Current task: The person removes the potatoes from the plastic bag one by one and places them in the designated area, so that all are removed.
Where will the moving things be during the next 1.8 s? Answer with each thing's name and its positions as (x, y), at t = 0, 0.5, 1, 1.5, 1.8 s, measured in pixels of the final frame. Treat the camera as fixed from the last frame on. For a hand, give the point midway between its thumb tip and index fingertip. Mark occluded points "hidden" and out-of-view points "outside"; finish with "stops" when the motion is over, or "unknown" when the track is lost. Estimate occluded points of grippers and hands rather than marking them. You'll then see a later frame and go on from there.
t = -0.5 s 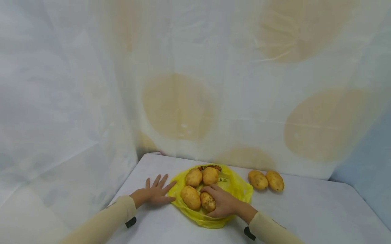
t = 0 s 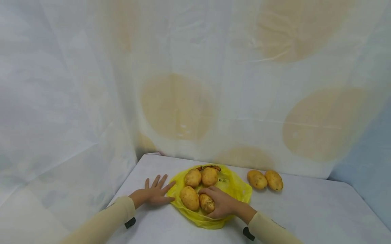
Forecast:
yellow potato with dark blemishes: (206, 203) (207, 203) (210, 200) (217, 192) (221, 188)
right hand: (202, 205) (203, 206) (204, 201) (211, 192) (215, 189)

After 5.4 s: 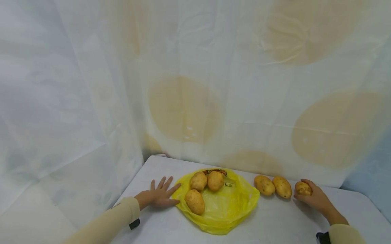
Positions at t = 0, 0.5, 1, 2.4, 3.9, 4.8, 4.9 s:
right hand: (299, 186) (297, 188) (296, 189) (308, 178) (250, 167) (227, 166) (225, 167)

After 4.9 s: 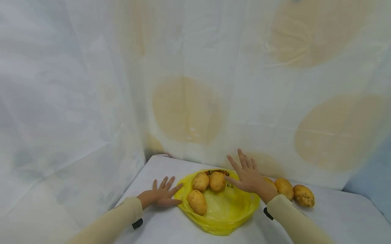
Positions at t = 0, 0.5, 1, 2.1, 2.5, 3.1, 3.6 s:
right hand: (227, 167) (218, 173) (214, 177) (212, 186) (212, 187) (213, 186) (214, 179)

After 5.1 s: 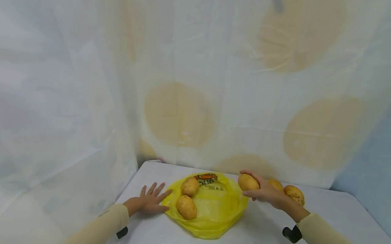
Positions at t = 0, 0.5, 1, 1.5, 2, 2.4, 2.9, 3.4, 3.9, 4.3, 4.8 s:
smooth oval yellow potato: (249, 183) (256, 187) (261, 194) (263, 201) (263, 205) (264, 207) stops
right hand: (242, 181) (250, 186) (255, 192) (257, 198) (257, 203) (258, 206) stops

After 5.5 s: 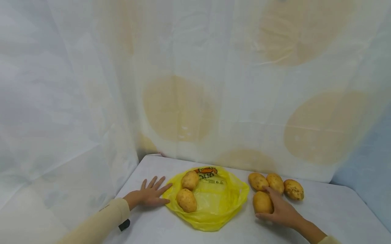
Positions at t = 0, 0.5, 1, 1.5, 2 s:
right hand: (260, 199) (267, 182) (252, 171) (235, 173) (221, 177)

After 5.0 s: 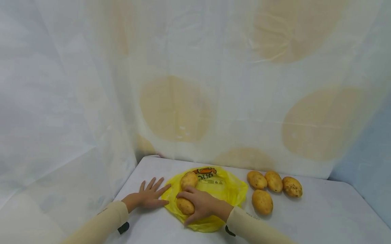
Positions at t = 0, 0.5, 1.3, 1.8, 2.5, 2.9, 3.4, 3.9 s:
large oval yellow potato: (185, 205) (185, 206) (188, 199) (195, 198) (204, 190) (209, 190) (217, 191) (233, 185)
right hand: (180, 210) (181, 210) (183, 200) (190, 200) (198, 193) (204, 191) (212, 192) (228, 186)

